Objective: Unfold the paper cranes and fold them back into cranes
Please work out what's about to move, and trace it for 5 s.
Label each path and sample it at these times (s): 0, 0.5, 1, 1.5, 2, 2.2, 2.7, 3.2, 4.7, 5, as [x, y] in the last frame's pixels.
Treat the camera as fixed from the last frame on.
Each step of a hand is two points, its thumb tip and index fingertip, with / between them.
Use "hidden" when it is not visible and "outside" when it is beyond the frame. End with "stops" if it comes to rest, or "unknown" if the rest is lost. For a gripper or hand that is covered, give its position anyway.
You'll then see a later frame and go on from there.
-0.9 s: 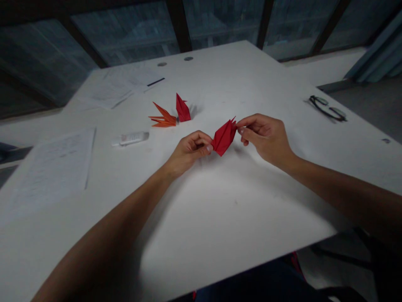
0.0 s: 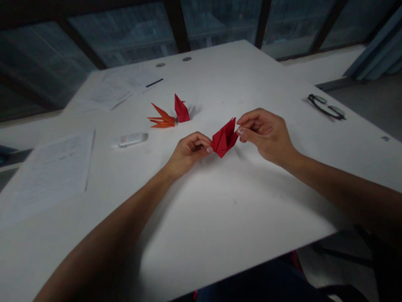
red paper crane: [224, 139] [221, 135] [218, 131] [215, 132] [217, 134] [214, 134] [223, 144] [215, 142] [234, 123] [249, 108]
left hand: [216, 152]/[210, 148] [213, 149]/[208, 145] [214, 146]/[211, 139] [218, 150]/[215, 147] [220, 151]/[215, 150] [217, 151]/[214, 149] [215, 150]/[213, 135] [215, 146]/[213, 145] [195, 140]/[196, 136] [165, 135]/[154, 117]
right hand: [237, 132]/[238, 125] [236, 134]/[238, 133] [237, 128]/[236, 133] [224, 146]/[222, 148] [225, 147]/[226, 142] [228, 146]/[224, 139] [227, 144]/[226, 144] [226, 144]/[227, 146] [237, 134]/[237, 133] [249, 122]/[255, 104]

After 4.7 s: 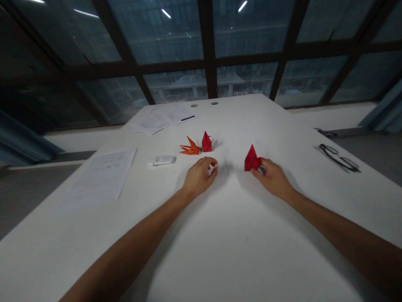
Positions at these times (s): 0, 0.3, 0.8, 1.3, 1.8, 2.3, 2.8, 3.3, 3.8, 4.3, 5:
red paper crane: [252, 160] [265, 148] [266, 147] [266, 147] [264, 146] [248, 150] [233, 167] [241, 175] [242, 180] [238, 170] [234, 167]
orange paper crane: [192, 148] [192, 148] [200, 151] stops
left hand: [216, 169]/[217, 165] [191, 160]/[186, 145] [195, 161]/[197, 158] [194, 160]/[196, 157] [195, 162]/[198, 159] [204, 159]/[204, 159] [227, 171]/[225, 171] [231, 178]/[229, 178] [232, 181]/[233, 187] [228, 172]/[223, 164] [224, 169]/[218, 164]
right hand: [253, 169]/[253, 168] [264, 160]/[271, 145] [257, 168]/[255, 162] [254, 172]/[250, 166] [267, 160]/[265, 152] [257, 162]/[252, 159] [242, 187]/[236, 184] [249, 170]/[247, 174] [250, 167]/[249, 171] [253, 164]/[253, 168] [254, 163]/[257, 163]

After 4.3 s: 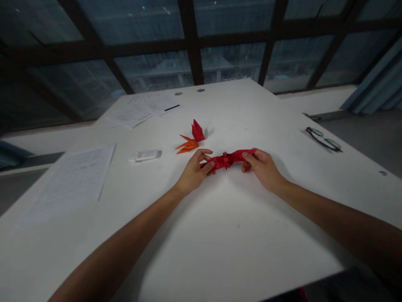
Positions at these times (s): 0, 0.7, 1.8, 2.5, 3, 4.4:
red paper crane: [227, 160] [223, 157] [221, 155] [218, 154] [211, 157] [241, 129]
left hand: [217, 162]/[212, 155] [213, 160]/[206, 155] [189, 147]/[197, 150] [199, 149]/[203, 159] [202, 149]/[208, 162] [185, 151]/[187, 149]
right hand: [241, 152]/[242, 157] [243, 151]/[246, 152] [233, 167]/[233, 163] [222, 164]/[225, 165] [219, 159]/[215, 156] [237, 138]/[239, 131]

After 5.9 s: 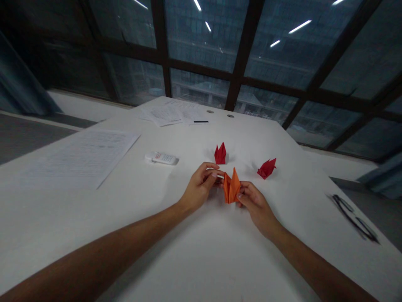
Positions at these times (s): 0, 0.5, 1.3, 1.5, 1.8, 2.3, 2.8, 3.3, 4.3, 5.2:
orange paper crane: [232, 188] [230, 194] [233, 186] [232, 187] [231, 184] [237, 175] [231, 180] [233, 186] [231, 189] [224, 192]
left hand: [221, 173]/[219, 171] [228, 187]/[228, 178] [225, 174]/[222, 177] [232, 192]/[222, 189] [231, 191]/[226, 189] [226, 178]/[222, 175] [229, 186]/[226, 184] [231, 189]/[229, 191] [230, 188]/[229, 183] [223, 175]/[219, 171]
right hand: [236, 193]/[234, 188] [235, 197]/[232, 192] [238, 191]/[238, 190] [237, 191]/[238, 191] [236, 195]/[238, 193] [241, 191]/[236, 180] [236, 195]/[233, 186] [230, 198]/[231, 186] [235, 193]/[236, 191] [233, 204]/[228, 205]

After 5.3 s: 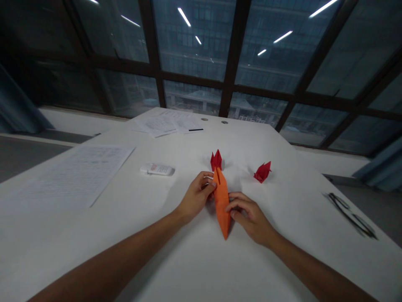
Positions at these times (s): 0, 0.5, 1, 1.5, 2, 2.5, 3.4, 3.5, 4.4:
orange paper crane: [222, 200] [222, 201] [229, 201] [228, 199] [230, 214] [232, 216] [230, 204] [229, 204] [229, 211]
left hand: [220, 183]/[216, 178] [218, 181]/[218, 172] [222, 188]/[225, 175] [223, 196]/[226, 187] [222, 187]/[226, 196] [222, 208]/[228, 198] [226, 197]/[226, 187] [225, 198]/[225, 181] [227, 194]/[224, 203]
right hand: [231, 212]/[224, 213] [229, 208]/[223, 201] [232, 207]/[232, 204] [232, 207]/[232, 198] [229, 213]/[231, 210] [229, 210]/[232, 207] [229, 208]/[229, 209] stops

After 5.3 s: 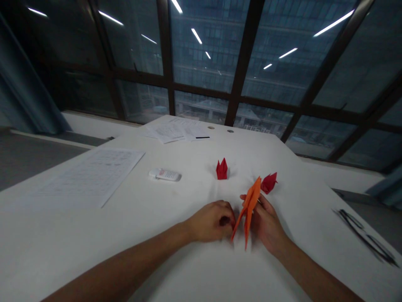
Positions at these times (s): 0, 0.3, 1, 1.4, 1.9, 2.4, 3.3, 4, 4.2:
orange paper crane: [249, 207] [242, 217] [231, 216] [235, 222] [234, 218] [236, 225] [237, 215] [236, 213] [234, 211]
left hand: [232, 229]/[233, 231] [232, 202]/[231, 216] [231, 199]/[229, 210] [233, 217]/[227, 215] [234, 212]/[226, 210] [238, 215]/[230, 215] [240, 221]/[232, 201] [235, 215]/[229, 216] [233, 213]/[229, 210]
right hand: [250, 199]/[250, 196] [243, 205]/[242, 207] [233, 215]/[237, 217] [235, 216]/[235, 217] [237, 210]/[236, 216] [230, 221]/[237, 222] [239, 207]/[243, 206] [241, 208]/[244, 205] [241, 206]/[240, 201]

